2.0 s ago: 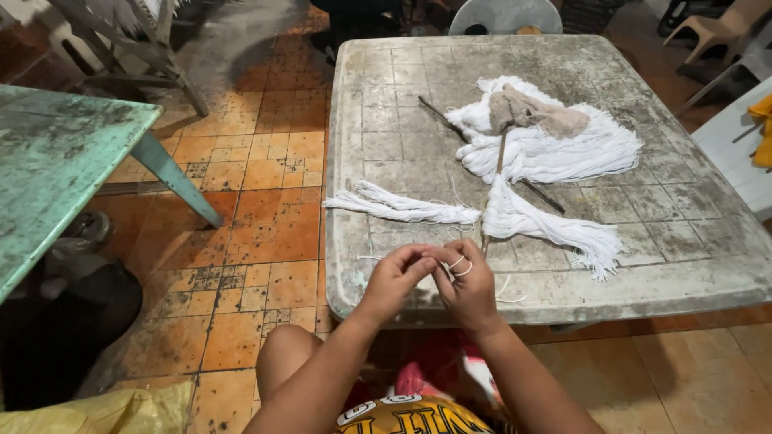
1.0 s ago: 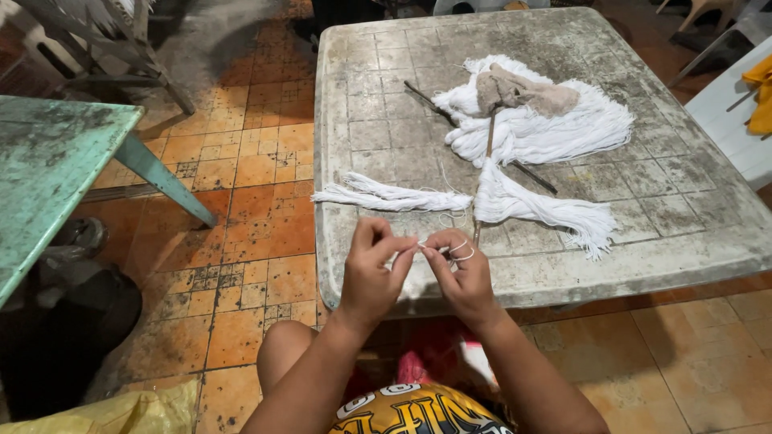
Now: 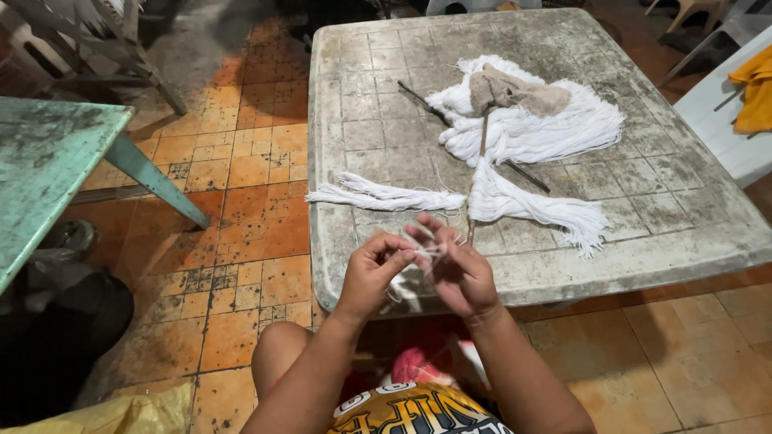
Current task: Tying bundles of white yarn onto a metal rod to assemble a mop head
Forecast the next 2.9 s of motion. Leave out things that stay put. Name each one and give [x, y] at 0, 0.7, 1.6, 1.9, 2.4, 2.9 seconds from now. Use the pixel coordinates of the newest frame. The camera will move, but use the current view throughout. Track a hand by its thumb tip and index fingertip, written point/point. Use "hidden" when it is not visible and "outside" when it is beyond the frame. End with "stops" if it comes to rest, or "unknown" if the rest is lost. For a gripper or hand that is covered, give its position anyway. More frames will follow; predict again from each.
looped white yarn strands: [425, 250] [596, 244] [456, 243] [467, 261] [482, 266] [486, 268]
left hand: [414, 251]/[412, 245] [440, 229]/[435, 228] [412, 246]/[420, 241] [376, 240]/[374, 249] [342, 244]/[342, 236] [403, 267]/[394, 264]
right hand: [447, 240]/[442, 250] [557, 228]/[575, 199] [425, 239]/[424, 239] [478, 232]/[474, 233] [503, 234]/[500, 233] [511, 235]/[506, 231]

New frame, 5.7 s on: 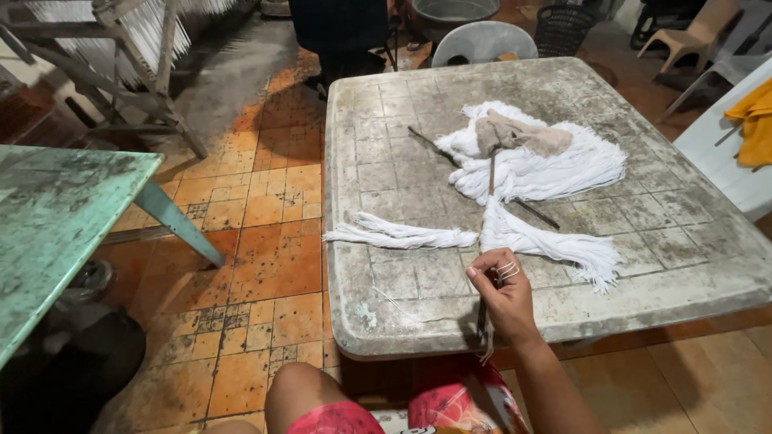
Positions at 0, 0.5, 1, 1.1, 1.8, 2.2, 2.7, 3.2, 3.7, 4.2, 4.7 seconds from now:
looped white yarn strands: [503, 272] [505, 276] [488, 290] [476, 298] [448, 313] [456, 285] [468, 285] [463, 278] [479, 293] [571, 269] [514, 269]
right hand: [470, 268]/[473, 267] [470, 270]/[474, 269] [448, 287]/[452, 286] [441, 294]/[442, 292] [439, 287]/[437, 291] [433, 285]/[433, 283] [440, 280]/[443, 276] [459, 273]/[456, 284] [443, 304]/[483, 236] [549, 243]/[562, 230] [471, 247]/[470, 228]

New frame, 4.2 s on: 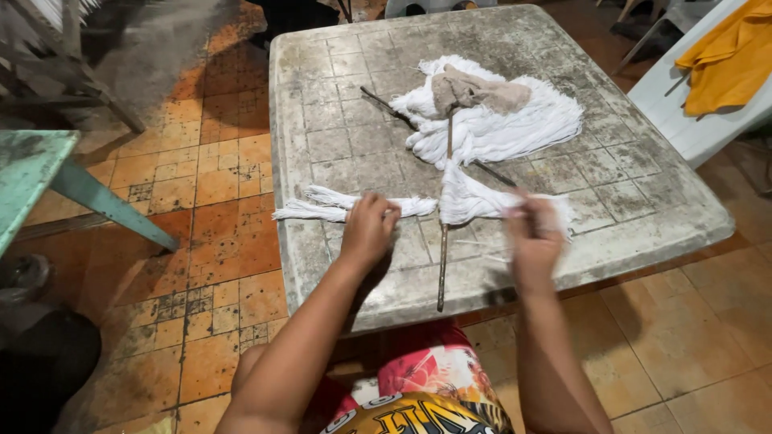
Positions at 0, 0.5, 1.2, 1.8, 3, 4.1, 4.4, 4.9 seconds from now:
looped white yarn strands: [531, 235] [477, 236] [475, 242] [476, 243] [442, 253] [469, 257] [471, 255] [464, 254]
left hand: [400, 219]/[399, 216] [385, 199]/[383, 197] [391, 221]/[386, 219] [358, 225]/[360, 209] [389, 245]/[381, 244] [333, 264]/[332, 261] [345, 263]/[339, 262] [325, 263]/[318, 264]
right hand: [509, 210]/[522, 196] [432, 217]/[431, 196] [426, 225]/[429, 190] [427, 226]/[432, 190] [412, 262]/[408, 255] [468, 239]/[468, 240] [470, 236]/[469, 236] [459, 244]/[458, 243]

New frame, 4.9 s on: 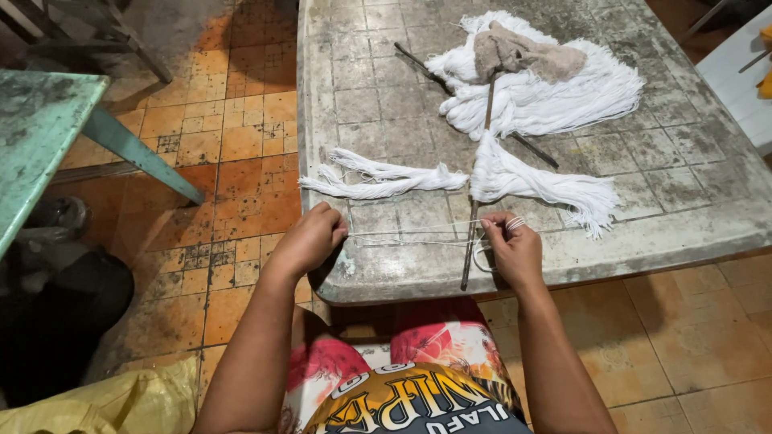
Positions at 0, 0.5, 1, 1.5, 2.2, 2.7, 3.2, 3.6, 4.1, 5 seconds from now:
looped white yarn strands: [492, 235] [500, 243] [459, 242] [457, 243] [449, 239] [452, 243] [457, 241] [447, 254] [430, 274] [529, 208]
left hand: [346, 232]/[338, 232] [346, 234]/[337, 219] [400, 218]/[404, 216] [414, 242]/[415, 234] [408, 234]/[406, 229] [413, 241]/[412, 240] [418, 249]/[416, 247] [419, 251]/[420, 250] [415, 249]/[418, 251] [405, 181]/[402, 177]
right hand: [487, 224]/[486, 222] [519, 223]/[512, 223] [436, 238]/[435, 233] [420, 237]/[418, 233] [422, 237]/[421, 236] [425, 240]/[427, 236] [450, 235]/[444, 250] [443, 261]/[444, 273] [397, 310]/[406, 287] [491, 184]/[495, 178]

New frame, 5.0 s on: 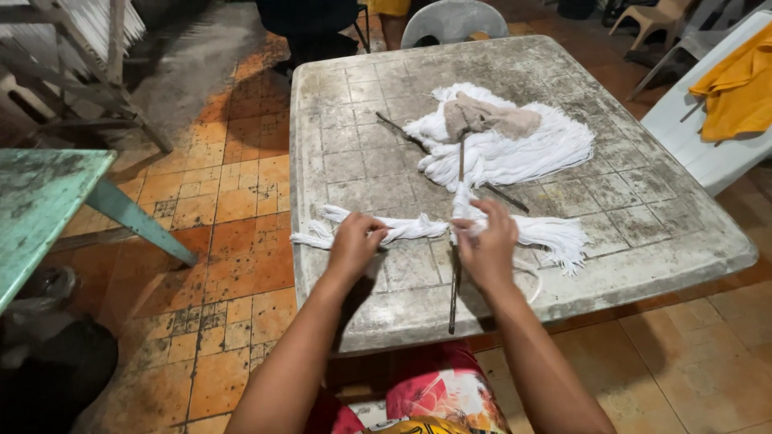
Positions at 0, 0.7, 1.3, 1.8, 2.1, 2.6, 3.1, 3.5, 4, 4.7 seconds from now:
looped white yarn strands: [501, 251] [500, 260] [495, 265] [493, 266] [498, 244] [423, 280] [461, 286] [467, 291] [468, 291] [462, 291]
left hand: [388, 232]/[386, 228] [437, 213]/[435, 213] [419, 201]/[416, 201] [111, 291]/[115, 284] [109, 318]/[109, 309] [400, 285]/[394, 286] [367, 282]/[367, 286] [322, 276]/[317, 279] [358, 288]/[357, 285] [344, 268]/[340, 265]
right hand: [465, 231]/[467, 226] [429, 248]/[442, 224] [412, 259]/[424, 216] [415, 263]/[423, 230] [460, 225]/[455, 215] [396, 293]/[394, 274] [468, 249]/[461, 250] [483, 249]/[480, 250] [487, 249]/[481, 247] [471, 252]/[469, 251]

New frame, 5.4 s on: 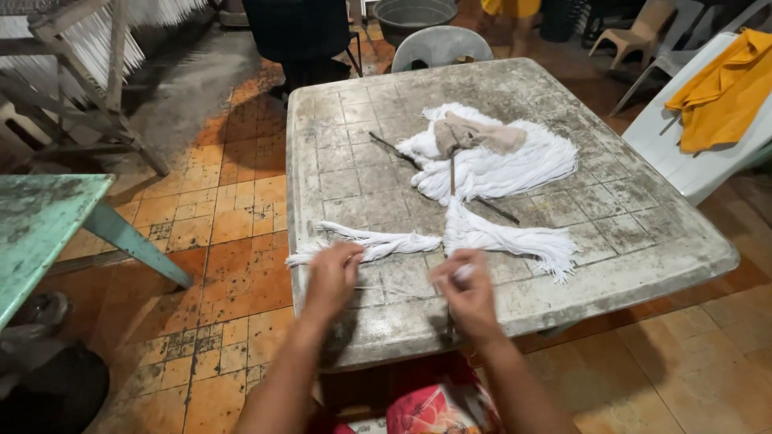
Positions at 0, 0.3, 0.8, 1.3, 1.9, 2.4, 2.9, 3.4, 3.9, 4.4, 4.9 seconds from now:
looped white yarn strands: [461, 274] [425, 286] [408, 309] [424, 282] [431, 287] [408, 301] [482, 279] [488, 260] [482, 247] [488, 255] [487, 253]
left hand: [360, 267]/[362, 255] [405, 281]/[411, 268] [406, 298]/[406, 290] [391, 281]/[389, 277] [397, 289]/[394, 286] [399, 287]/[400, 284] [411, 294]/[413, 294] [421, 243]/[414, 225] [420, 242]/[414, 226] [445, 267]/[425, 267] [445, 275]/[431, 273]
right hand: [438, 265]/[442, 267] [399, 287]/[398, 285] [404, 288]/[397, 291] [402, 283]/[400, 282] [406, 287]/[406, 283] [407, 316]/[400, 313] [535, 240]/[505, 214] [445, 235]/[445, 230] [432, 229]/[436, 227] [436, 240]/[436, 236] [437, 233]/[435, 230]

